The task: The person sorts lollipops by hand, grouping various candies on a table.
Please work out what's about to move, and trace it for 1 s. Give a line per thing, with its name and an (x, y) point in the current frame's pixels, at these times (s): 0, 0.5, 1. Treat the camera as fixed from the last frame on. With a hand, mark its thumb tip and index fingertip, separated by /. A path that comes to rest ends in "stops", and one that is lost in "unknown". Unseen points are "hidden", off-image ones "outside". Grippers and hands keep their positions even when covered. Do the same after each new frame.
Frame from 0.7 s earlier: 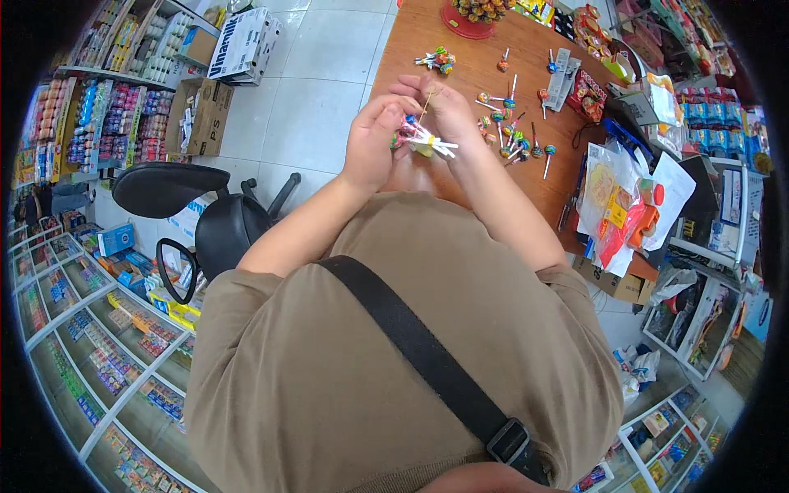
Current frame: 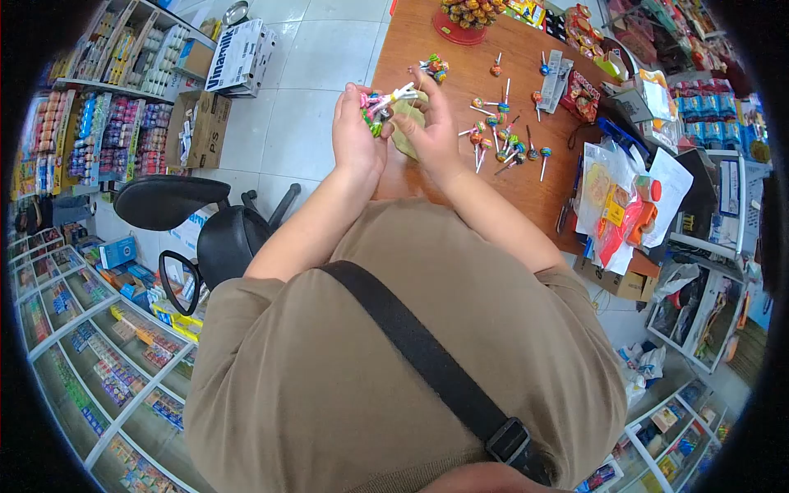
bunch of colorful lollipops with white sticks: (386, 106) (390, 112) (351, 107)
left hand: (345, 87)/(366, 92) (354, 90)/(374, 95) (317, 86)/(335, 91)
right hand: (394, 116)/(418, 73) (441, 85)/(408, 81) (447, 148)/(452, 145)

